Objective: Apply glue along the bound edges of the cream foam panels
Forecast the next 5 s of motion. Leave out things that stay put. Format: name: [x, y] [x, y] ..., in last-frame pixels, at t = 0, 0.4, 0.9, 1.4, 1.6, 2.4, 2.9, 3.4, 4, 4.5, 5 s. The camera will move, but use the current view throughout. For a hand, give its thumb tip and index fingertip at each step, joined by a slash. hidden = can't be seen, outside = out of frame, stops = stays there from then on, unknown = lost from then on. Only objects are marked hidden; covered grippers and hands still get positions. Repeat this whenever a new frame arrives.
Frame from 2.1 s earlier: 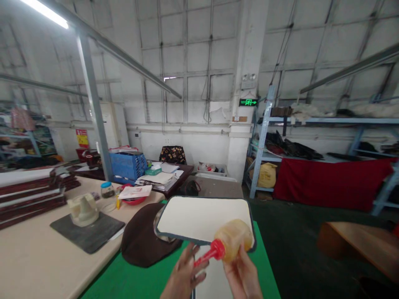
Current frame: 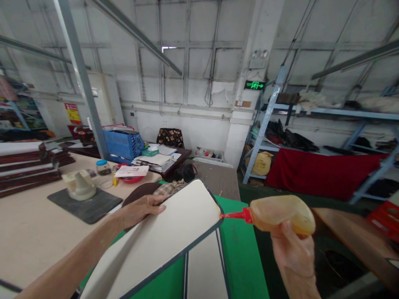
glue squeeze bottle with red nozzle: [279, 214] [277, 217] [269, 217] [257, 222] [254, 225] [250, 241] [240, 258] [244, 200] [242, 216] [245, 218] [242, 219]
cream foam panel with dark binding: [165, 237] [173, 234] [179, 234] [175, 236] [174, 239] [175, 234] [173, 222] [182, 236] [177, 243] [174, 250] [168, 260]
left hand: [167, 209]/[180, 200] [171, 210]/[181, 201] [172, 210]/[179, 200] [172, 207]/[176, 198] [172, 206]/[176, 198] [173, 198]/[175, 193] [170, 192]/[168, 189] [178, 204]/[180, 202] [175, 222]/[182, 201] [169, 232]/[177, 203] [161, 242]/[170, 209]
right hand: [284, 218]/[288, 212] [280, 219]/[284, 214] [272, 220]/[275, 217] [260, 226]/[265, 217] [257, 229]/[260, 221] [253, 246]/[256, 231] [244, 268]/[245, 255] [247, 202]/[255, 193] [244, 224]/[250, 207] [247, 229]/[253, 209] [244, 230]/[249, 208]

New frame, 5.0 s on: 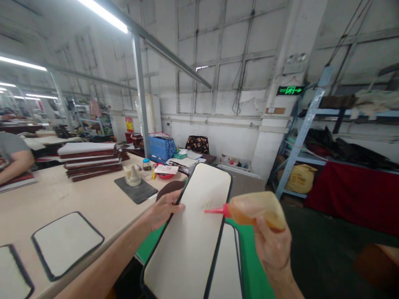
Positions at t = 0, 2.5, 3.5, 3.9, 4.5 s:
glue squeeze bottle with red nozzle: [254, 210] hidden [348, 274] [367, 284] [309, 209]
cream foam panel with dark binding: [192, 228] [118, 206] stops
cream foam panel with dark binding: [226, 267] [226, 267] [223, 267] [212, 265] [196, 228]
left hand: [189, 210]/[196, 193] [153, 213]/[154, 207] [221, 259]/[208, 238] [206, 265]/[197, 234] [213, 214]/[218, 213]

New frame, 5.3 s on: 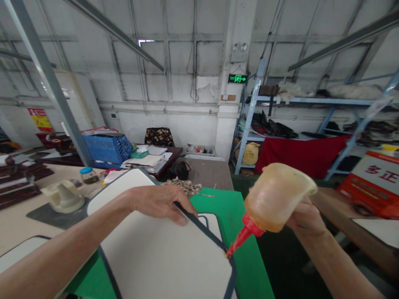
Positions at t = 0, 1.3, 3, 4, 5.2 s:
glue squeeze bottle with red nozzle: [276, 198] [276, 198] [275, 207] [243, 195] [255, 205]
cream foam panel with dark binding: [159, 245] [145, 252] [154, 227] [150, 226] hidden
left hand: [190, 228]/[201, 232] [175, 209]/[181, 215] [169, 196]/[175, 197] [160, 200]/[161, 200] unknown
right hand: [283, 197]/[274, 179] [282, 202]/[284, 189] [277, 211]/[285, 195] [244, 197]/[249, 195] [258, 207]/[260, 201]

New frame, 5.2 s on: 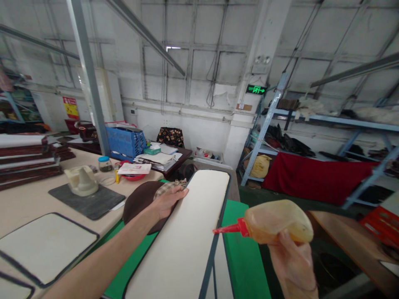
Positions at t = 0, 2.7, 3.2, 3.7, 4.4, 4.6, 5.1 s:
glue squeeze bottle with red nozzle: [276, 223] [249, 247] hidden hidden hidden [276, 221] [270, 210]
cream foam panel with dark binding: hidden [188, 197] [188, 188] [198, 205] [166, 224] [150, 233] [133, 247]
right hand: [280, 226]/[281, 219] [245, 252]/[259, 246] unknown

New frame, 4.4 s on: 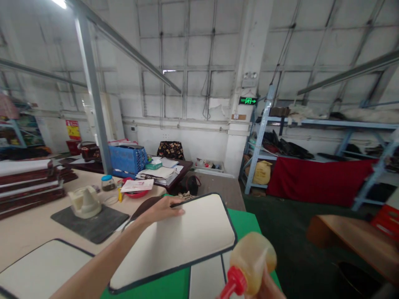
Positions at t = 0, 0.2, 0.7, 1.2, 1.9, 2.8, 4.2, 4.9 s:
glue squeeze bottle with red nozzle: hidden [282, 226] [274, 215] [288, 227] [294, 239] [283, 238] [249, 237] [251, 252]
cream foam panel with dark binding: [176, 239] [161, 250] [148, 264] [157, 263] [158, 261] [163, 252] [169, 262] [180, 249]
left hand: [186, 213]/[191, 207] [172, 223]/[181, 209] [164, 231]/[177, 214] [169, 230]/[182, 210] [171, 227]/[183, 220] [169, 223]/[180, 216] [171, 220]/[174, 217] [177, 210]/[178, 209]

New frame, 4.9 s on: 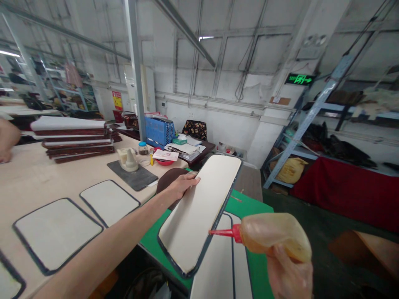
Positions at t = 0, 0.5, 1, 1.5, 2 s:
glue squeeze bottle with red nozzle: [273, 235] [262, 246] [275, 196] [237, 232] [241, 229]
cream foam panel with dark binding: [201, 212] [202, 202] [203, 206] [204, 210] [209, 212]
right hand: [274, 240]/[279, 234] [265, 255]/[269, 237] [276, 197]/[289, 193] [245, 236]/[257, 220] [247, 231]/[259, 214]

